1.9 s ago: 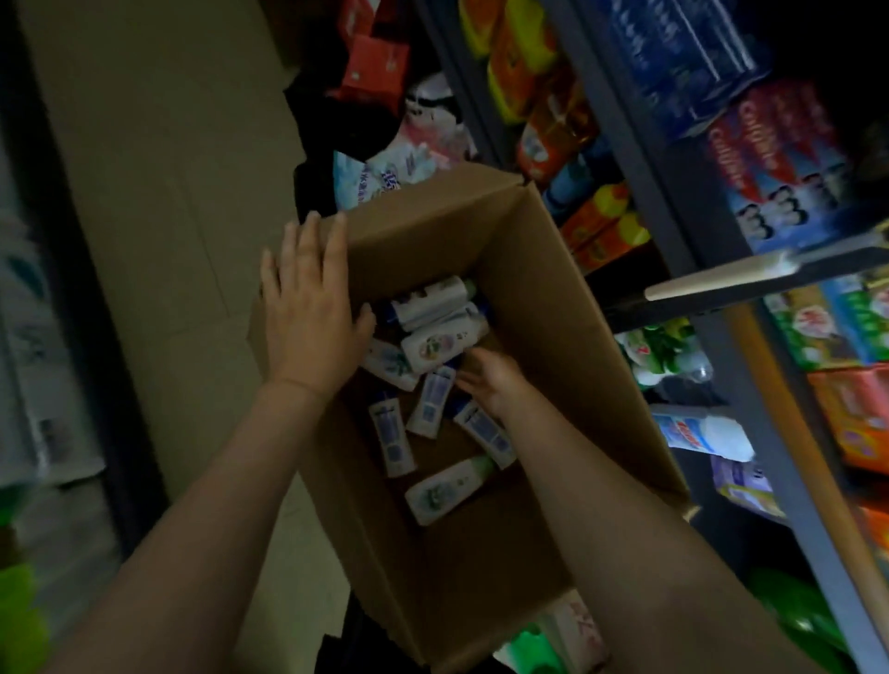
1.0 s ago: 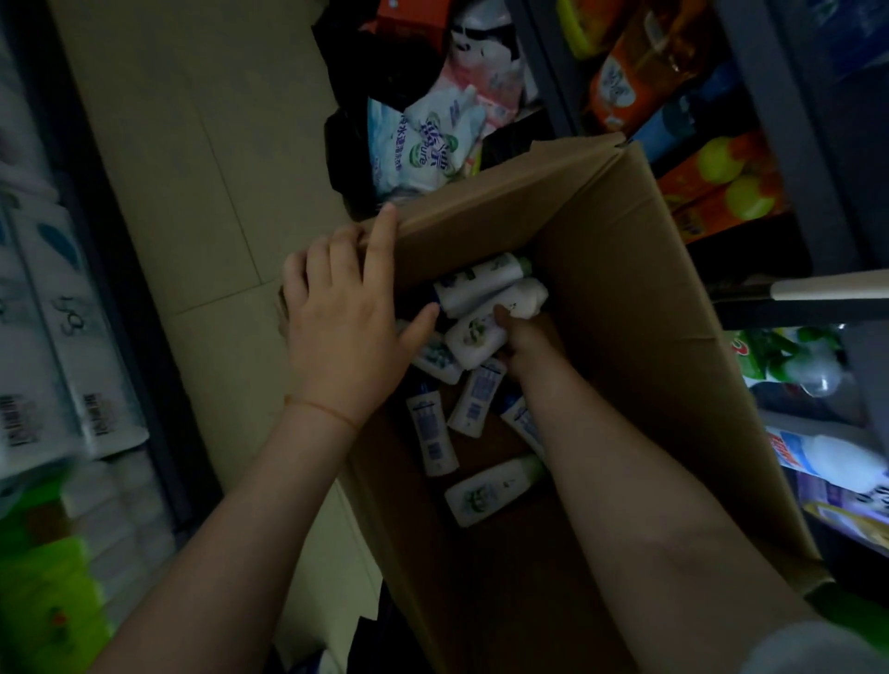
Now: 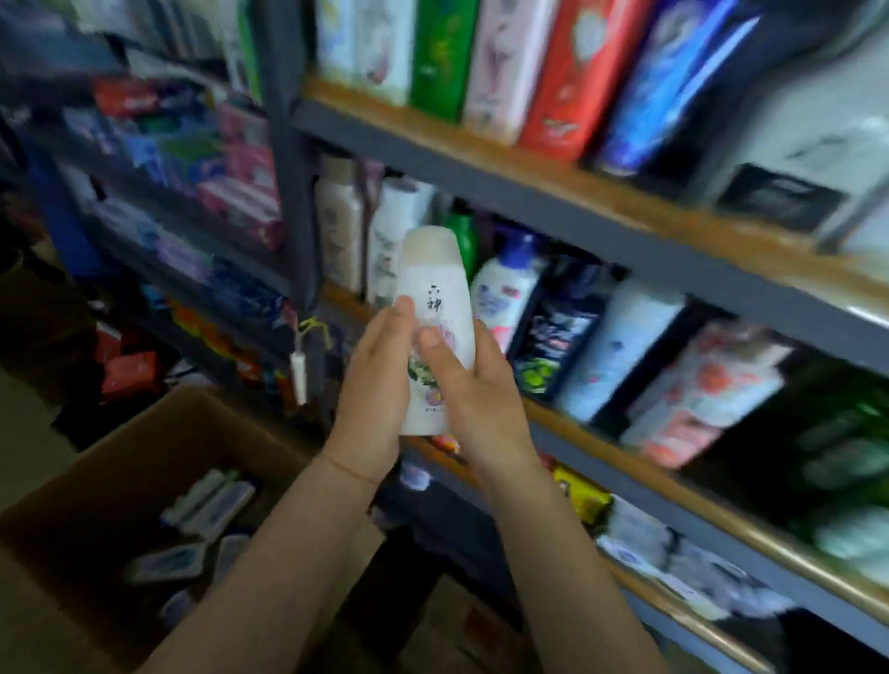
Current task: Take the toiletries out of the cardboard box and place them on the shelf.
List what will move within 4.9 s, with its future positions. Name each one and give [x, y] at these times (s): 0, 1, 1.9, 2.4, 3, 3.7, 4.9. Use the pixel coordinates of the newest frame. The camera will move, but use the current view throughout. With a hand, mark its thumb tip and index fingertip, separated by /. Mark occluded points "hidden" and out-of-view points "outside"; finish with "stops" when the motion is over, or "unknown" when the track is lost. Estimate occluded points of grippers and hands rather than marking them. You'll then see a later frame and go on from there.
white Liushen bottle with pale yellow cap: [432, 328] outside outside outside stops
blue-capped Safeguard bottle with green label: hidden hidden hidden hidden [171, 490] [187, 495] [245, 463]
left hand: [408, 297]/[440, 302] [843, 332]/outside [865, 334]/outside [690, 342]/[691, 313] [146, 564]/[144, 556] [125, 482]/[72, 461] [229, 415]/[233, 427]
right hand: [425, 334]/[422, 318] outside outside [821, 266]/[822, 299] [234, 500]/[245, 514] [198, 477]/[203, 491] [243, 421]/[207, 466]

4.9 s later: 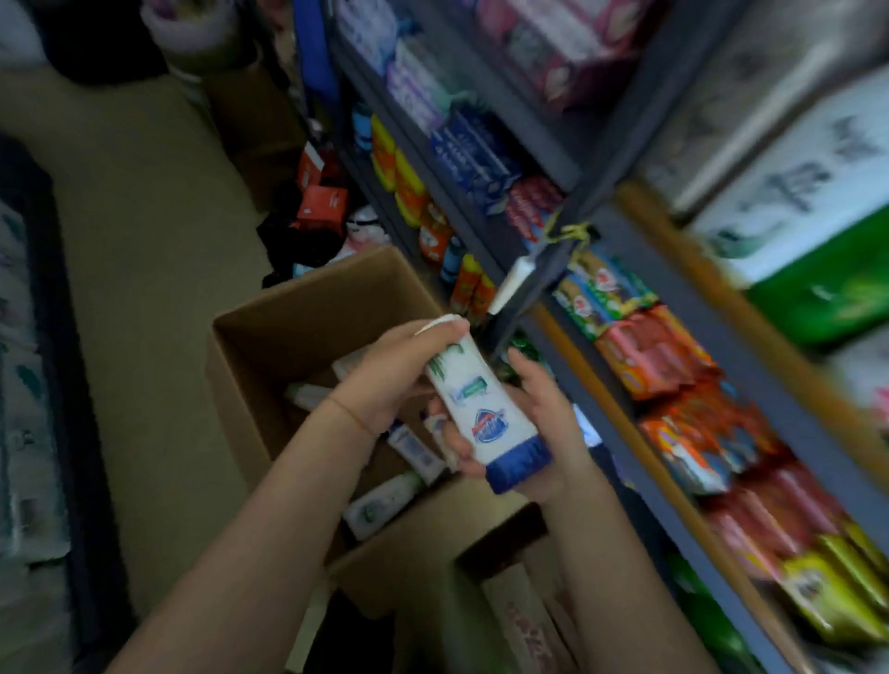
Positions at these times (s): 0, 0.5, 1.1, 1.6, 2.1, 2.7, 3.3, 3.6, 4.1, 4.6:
blue-capped Safeguard bottle with purple label: [370, 429] [370, 429] [370, 429] [370, 429] [370, 429] [370, 429] [370, 429] [370, 429] [372, 424] [340, 355]
left hand: [466, 328]/[465, 344] outside unknown

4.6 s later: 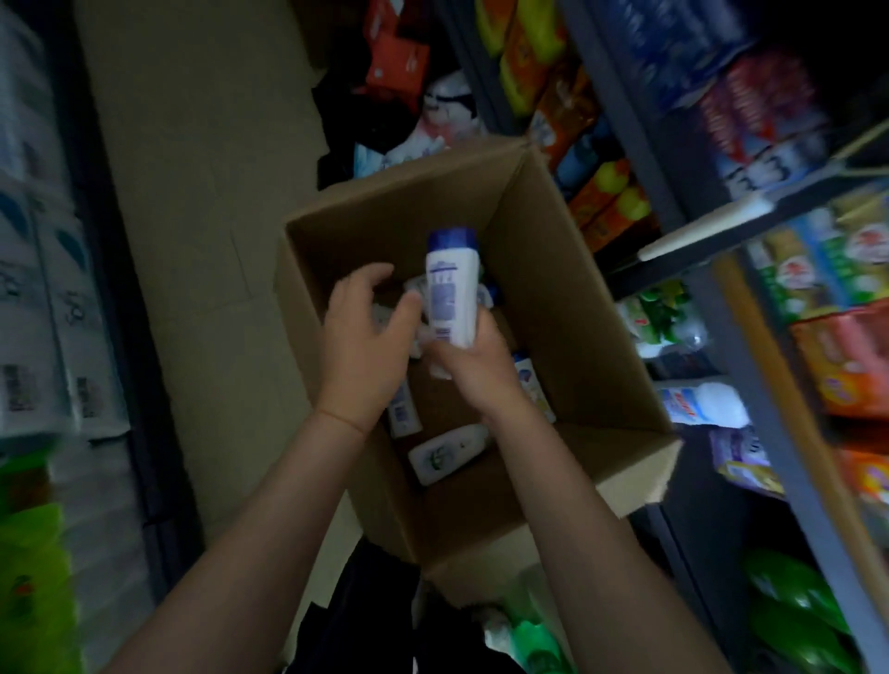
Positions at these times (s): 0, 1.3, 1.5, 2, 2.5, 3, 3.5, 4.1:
blue-capped Safeguard bottle with green label: [493, 393] [493, 393] [493, 393] [493, 393] [493, 393] [493, 393] [486, 394] [469, 365]

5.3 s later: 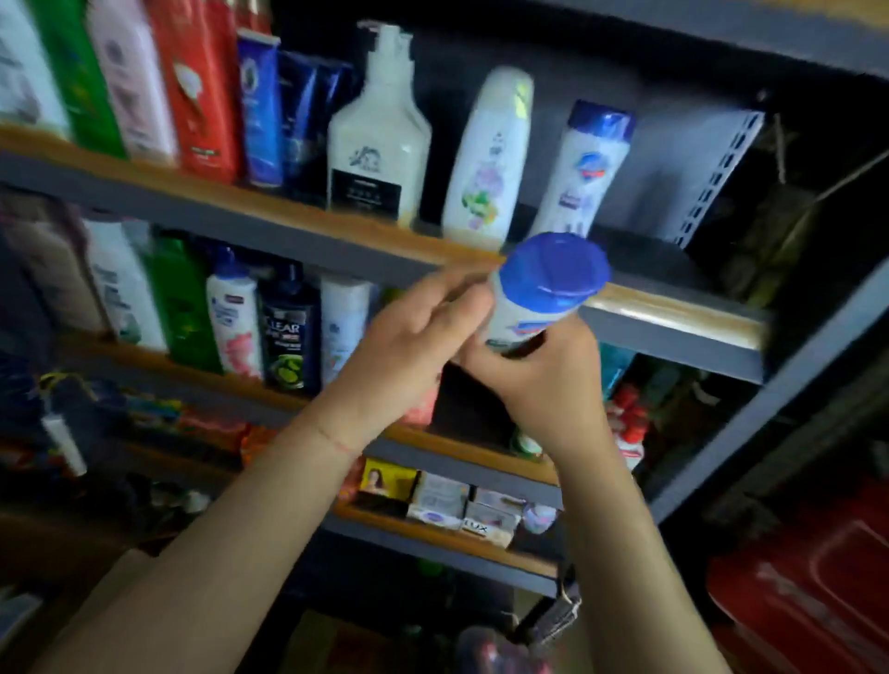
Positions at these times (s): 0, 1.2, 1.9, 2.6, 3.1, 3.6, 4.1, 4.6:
blue-capped Safeguard bottle with green label: [535, 295] [592, 178] [580, 176] stops
blue-capped Safeguard bottle with lemon label: [117, 620] [117, 620] [117, 620] [117, 620] [105, 640] outside [61, 483] [539, 281]
left hand: [492, 294]/[509, 274] [527, 284]/[530, 259] [327, 365]/[331, 363] outside outside outside [50, 429]/[91, 434] [497, 296]/[493, 255]
right hand: [463, 336]/[479, 319] [548, 214]/[605, 192] [374, 319]/[380, 326] [11, 620]/[28, 612] [93, 648]/[119, 628] outside [31, 492]/[36, 484] [469, 305]/[509, 287]

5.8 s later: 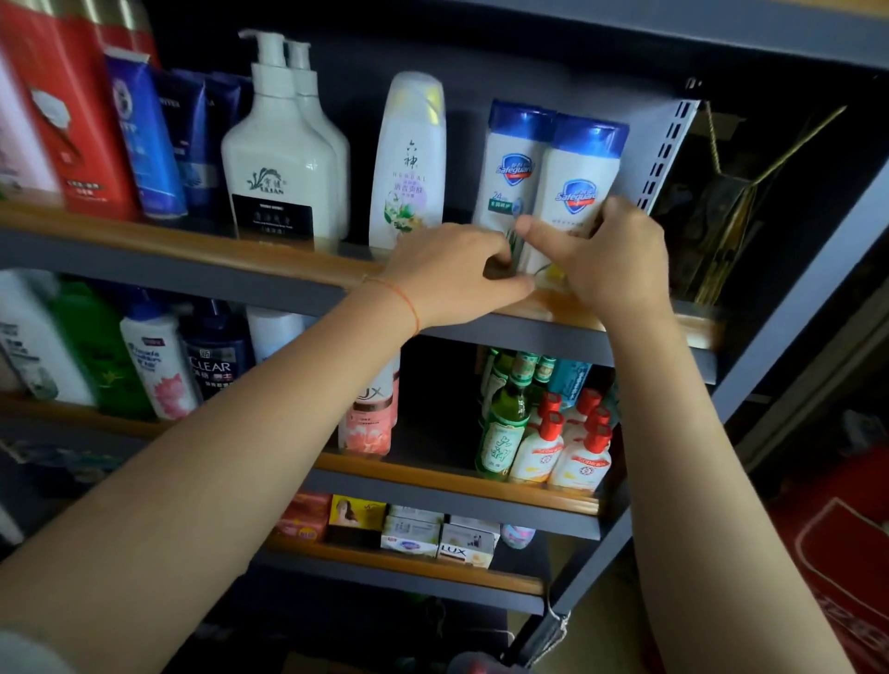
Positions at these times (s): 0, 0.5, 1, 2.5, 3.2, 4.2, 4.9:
blue-capped Safeguard bottle with lemon label: [569, 199] [527, 197] hidden hidden hidden [528, 186] [528, 186]
white Liushen bottle with green cap: hidden hidden hidden outside outside [392, 165] [410, 175]
left hand: [536, 271]/[507, 258] [503, 277]/[479, 209] [119, 483]/[129, 496] outside outside [276, 312]/[284, 254] [287, 307]/[290, 233]
right hand: [522, 214]/[579, 223] [494, 237]/[537, 227] [166, 428]/[171, 439] outside outside [358, 187]/[381, 136] [400, 189]/[451, 146]

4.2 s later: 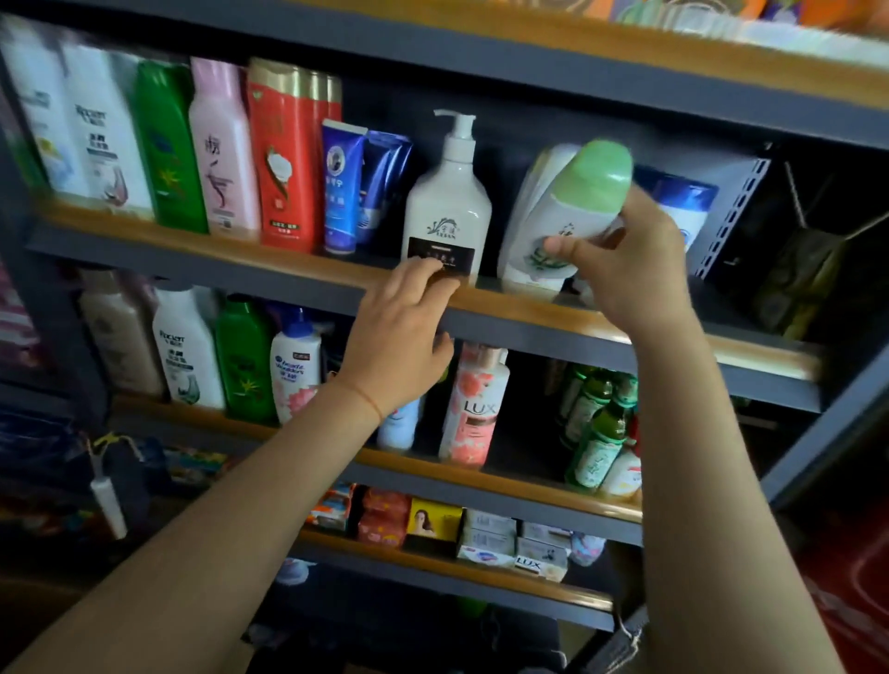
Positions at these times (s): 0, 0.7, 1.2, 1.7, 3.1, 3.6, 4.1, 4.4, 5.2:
white Liushen bottle with green cap: [565, 222] [552, 225] [544, 235] stops
blue-capped Safeguard bottle with purple label: outside outside outside outside outside [476, 407] [798, 250] [712, 249] hidden
left hand: [439, 336]/[447, 288] [447, 333]/[453, 271] [241, 463]/[246, 442] outside outside [475, 379]/[489, 359] [604, 355]/[599, 300] [599, 355]/[599, 303] [316, 497]/[327, 493]
right hand: [545, 241]/[570, 202] [555, 238]/[596, 204] [280, 439]/[287, 447] outside outside [459, 458]/[486, 435] [764, 277]/[822, 261] [692, 276]/[742, 265] [388, 426]/[386, 424]

